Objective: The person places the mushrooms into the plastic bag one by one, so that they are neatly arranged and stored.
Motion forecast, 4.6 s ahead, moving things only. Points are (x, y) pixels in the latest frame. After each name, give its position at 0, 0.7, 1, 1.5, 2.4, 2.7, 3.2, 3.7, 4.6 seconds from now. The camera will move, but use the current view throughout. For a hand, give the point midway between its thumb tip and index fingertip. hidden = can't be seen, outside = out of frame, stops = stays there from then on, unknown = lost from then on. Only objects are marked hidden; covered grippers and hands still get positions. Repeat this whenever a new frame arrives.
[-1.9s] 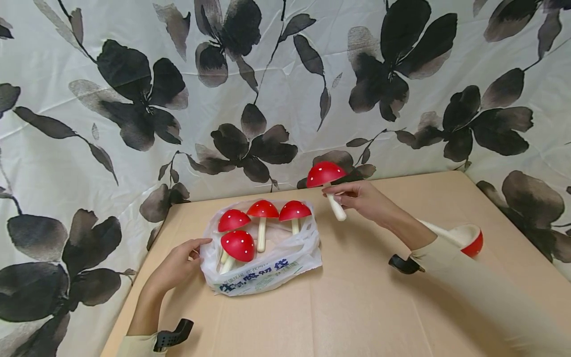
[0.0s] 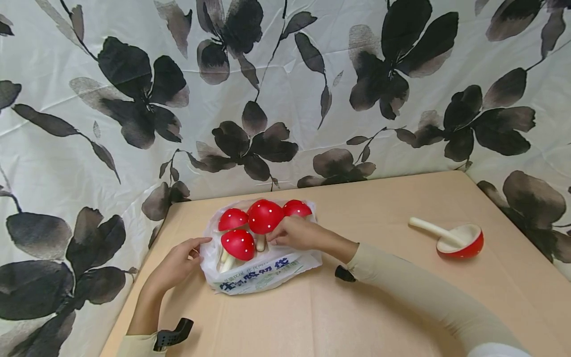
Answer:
red-capped toy mushroom: (265, 221) (269, 217) (266, 218) (267, 236) (263, 247) (255, 246) (248, 243) (246, 243) (255, 242)
right hand: (268, 243) (271, 209) (268, 210) (271, 232) (263, 240) (260, 239) (253, 236) (252, 232) (262, 238)

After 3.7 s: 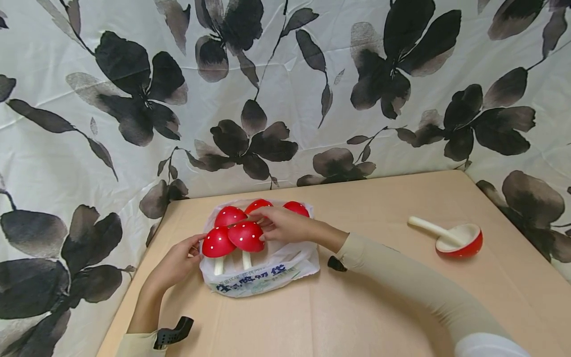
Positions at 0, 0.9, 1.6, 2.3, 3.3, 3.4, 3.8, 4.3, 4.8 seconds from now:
red-capped toy mushroom: (246, 241) (256, 240) (266, 242) (269, 240) (257, 238) (256, 237) (253, 239) (255, 238) (253, 243)
right hand: (252, 230) (262, 236) (268, 239) (270, 239) (252, 236) (251, 233) (258, 231) (261, 232) (254, 240)

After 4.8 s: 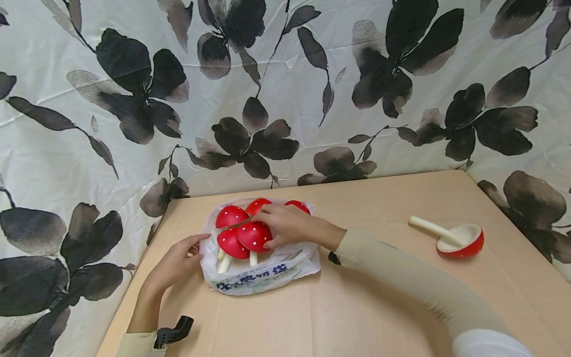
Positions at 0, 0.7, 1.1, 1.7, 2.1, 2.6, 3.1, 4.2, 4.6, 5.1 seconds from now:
right hand: (256, 237) (254, 231) (259, 235) (250, 231) (254, 233) (260, 231) (262, 229) (336, 211) (369, 216) (400, 224)

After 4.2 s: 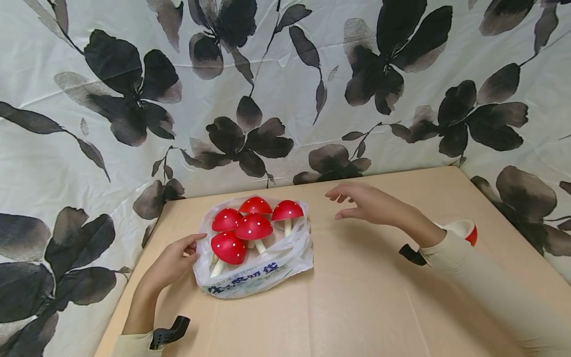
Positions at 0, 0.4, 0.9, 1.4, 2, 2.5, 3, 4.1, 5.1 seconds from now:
red-capped toy mushroom: (461, 232) (461, 232) (461, 232) (461, 232) (427, 227) (375, 205) (377, 209) (370, 225) (346, 205)
right hand: (331, 208) (364, 212) (394, 219) (412, 222) (401, 210) (397, 204) (396, 212) (387, 226) (361, 213)

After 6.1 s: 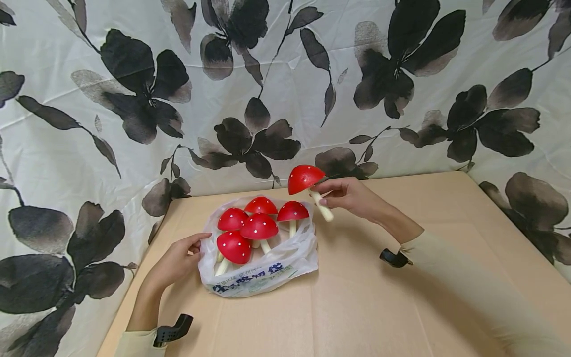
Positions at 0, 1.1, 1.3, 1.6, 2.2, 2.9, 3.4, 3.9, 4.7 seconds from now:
red-capped toy mushroom: (309, 185) (276, 208) (278, 209) (282, 212) (282, 217) (281, 221) (292, 222) (293, 230) hidden
right hand: (316, 199) (280, 222) (280, 225) (286, 230) (289, 211) (284, 215) (292, 219) (293, 226) unknown

